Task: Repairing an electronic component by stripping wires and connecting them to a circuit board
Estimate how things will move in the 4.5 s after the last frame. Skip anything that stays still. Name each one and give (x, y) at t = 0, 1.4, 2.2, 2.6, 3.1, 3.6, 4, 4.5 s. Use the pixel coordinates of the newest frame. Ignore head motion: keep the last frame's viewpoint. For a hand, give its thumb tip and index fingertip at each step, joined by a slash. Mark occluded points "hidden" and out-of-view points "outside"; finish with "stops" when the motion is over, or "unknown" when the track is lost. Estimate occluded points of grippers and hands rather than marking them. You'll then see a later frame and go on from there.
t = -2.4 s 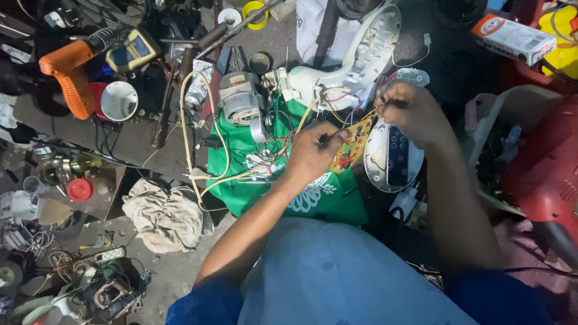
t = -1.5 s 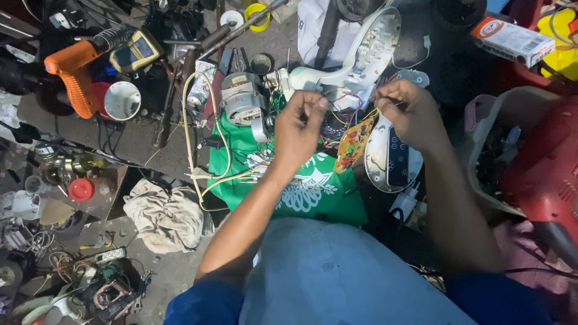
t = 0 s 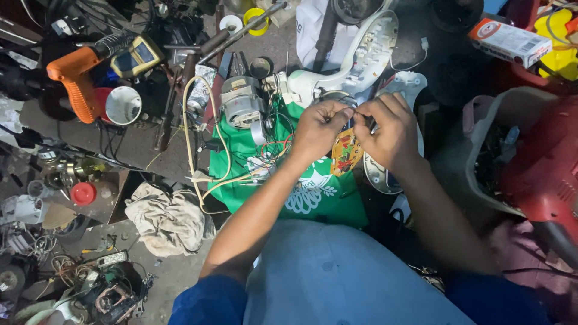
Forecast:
left hand: (347, 115)/(351, 116) (344, 112)/(348, 113) (347, 114)/(353, 108) (352, 112)/(360, 107) (362, 113)/(364, 112) (357, 119)/(360, 112) (355, 116)/(360, 112) (358, 113)/(359, 112)
right hand: (357, 115)/(360, 114) (360, 120)/(360, 115) (364, 117)/(360, 115) (365, 112)/(374, 100) (375, 103)/(370, 109) (374, 104)/(367, 106) (376, 109)/(371, 112) (371, 115)/(372, 106)

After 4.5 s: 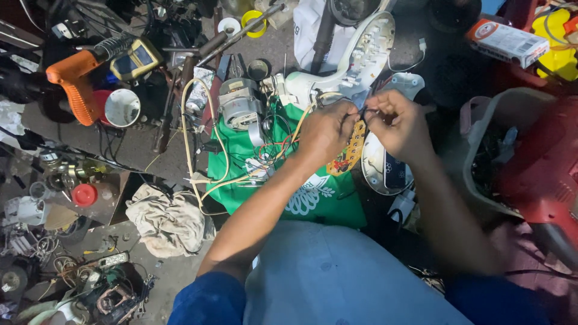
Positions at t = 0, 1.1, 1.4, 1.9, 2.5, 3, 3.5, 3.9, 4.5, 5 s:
left hand: (355, 115)/(356, 114) (355, 116)/(355, 118) (355, 116)/(355, 119) (353, 114)/(355, 116) (355, 117)/(361, 117) (353, 119)/(358, 116) (351, 118)/(353, 119) (349, 119)/(349, 120) (344, 126)/(347, 120) (347, 126)/(347, 122)
right hand: (368, 117)/(369, 108) (367, 117)/(360, 115) (373, 112)/(370, 105) (365, 113)/(362, 112) (369, 125)/(366, 124) (369, 125)/(366, 121) (367, 111)/(363, 110) (368, 109)/(364, 108) (359, 122)/(361, 116) (356, 122)/(353, 121)

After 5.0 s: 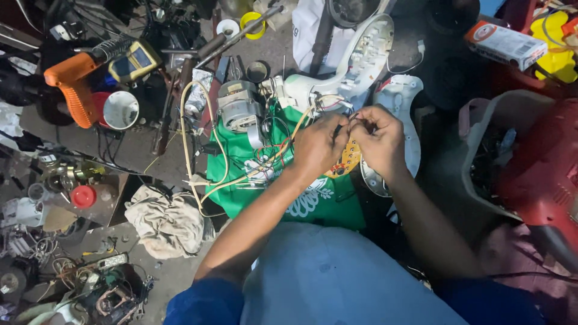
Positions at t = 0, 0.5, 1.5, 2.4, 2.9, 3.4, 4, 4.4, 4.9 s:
yellow circuit board with wires: (346, 156) (347, 154) (342, 156) (340, 161) (340, 166) stops
left hand: (347, 129)/(346, 125) (346, 125)/(348, 122) (339, 123)/(346, 119) (332, 130)/(334, 124) (333, 139)/(333, 130) (328, 138)/(330, 132) (326, 137)/(328, 133) (323, 138)/(328, 136) (325, 132)/(328, 129)
right hand: (355, 125)/(353, 123) (353, 119)/(352, 117) (345, 129)/(349, 118) (341, 131)/(345, 130) (342, 137)/(345, 134) (334, 136)/(338, 138) (333, 136)/(333, 143) (336, 137)/(333, 139) (338, 135)/(335, 133)

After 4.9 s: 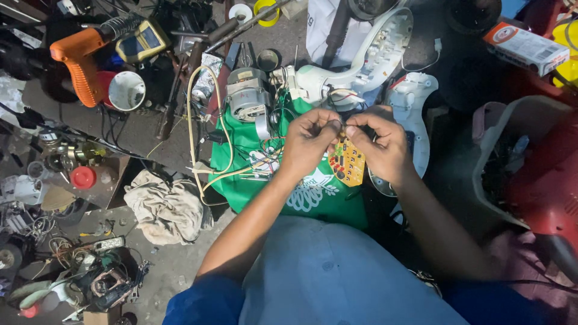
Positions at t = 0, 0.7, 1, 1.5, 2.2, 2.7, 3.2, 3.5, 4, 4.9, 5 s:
yellow circuit board with wires: (347, 162) (347, 159) (350, 160) (348, 158) (345, 161) (349, 159) (352, 160) (358, 157) (352, 160) stops
left hand: (336, 125)/(339, 122) (338, 126)/(342, 122) (338, 126)/(343, 122) (338, 119)/(342, 115) (336, 116)/(338, 117) (343, 119)/(345, 111) (350, 126)/(353, 117) (349, 125)/(354, 118) (347, 124)/(348, 119) (349, 134)/(350, 123) (351, 136)/(348, 125)
right hand: (350, 129)/(347, 126) (352, 129)/(348, 130) (356, 128)/(351, 129) (356, 122)/(348, 130) (349, 127)/(343, 130) (356, 119)/(354, 113) (357, 122)/(356, 118) (359, 120)/(358, 116) (361, 123)/(358, 121) stops

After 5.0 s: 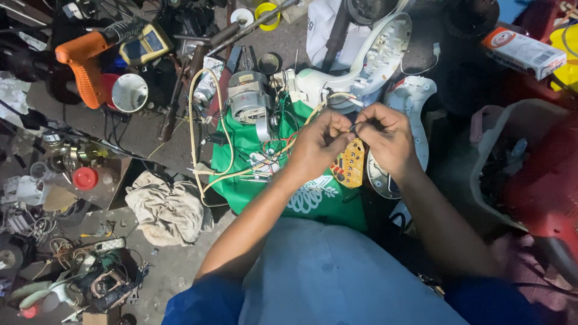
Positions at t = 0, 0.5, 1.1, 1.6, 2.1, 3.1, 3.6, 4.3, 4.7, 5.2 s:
yellow circuit board with wires: (349, 163) (347, 165) (345, 163) (344, 175) (337, 172) (323, 166) (329, 161) stops
red-handled knife: (224, 88) (224, 88) (224, 88) (224, 88) (259, 92) (365, 104) (347, 131) (347, 137) stops
left hand: (351, 138)/(347, 127) (346, 131)/(350, 127) (342, 127)/(347, 126) (338, 154)/(340, 147) (354, 142)/(348, 125) (311, 127)/(310, 122) (317, 128)/(316, 122) (321, 134)/(324, 127) (320, 134)/(322, 129) (325, 136)/(325, 129)
right hand: (360, 128)/(357, 128) (357, 128)/(355, 125) (373, 103)/(372, 100) (200, 92)/(198, 100) (214, 106)/(217, 112) (360, 138)/(350, 125) (348, 150)/(347, 124) (343, 145)/(334, 123) (343, 143)/(328, 116) (346, 142)/(330, 122)

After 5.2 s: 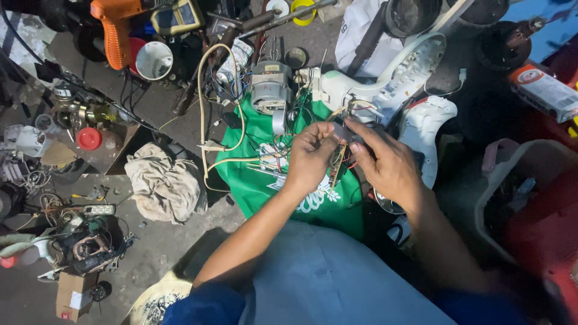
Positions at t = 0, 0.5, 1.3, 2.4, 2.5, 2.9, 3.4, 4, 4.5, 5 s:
red-handled knife: (358, 147) (355, 143) (359, 148) (353, 140) (352, 140) (367, 156) (363, 150) (361, 148) (354, 141) (368, 157)
right hand: (358, 148)/(346, 125) (351, 143)/(342, 122) (362, 146)/(351, 129) (350, 142)/(345, 123) (351, 142)/(346, 121) (367, 133)/(355, 127) (360, 147)/(351, 123) (356, 149)/(347, 124) (351, 143)/(345, 122) (368, 131)/(357, 127)

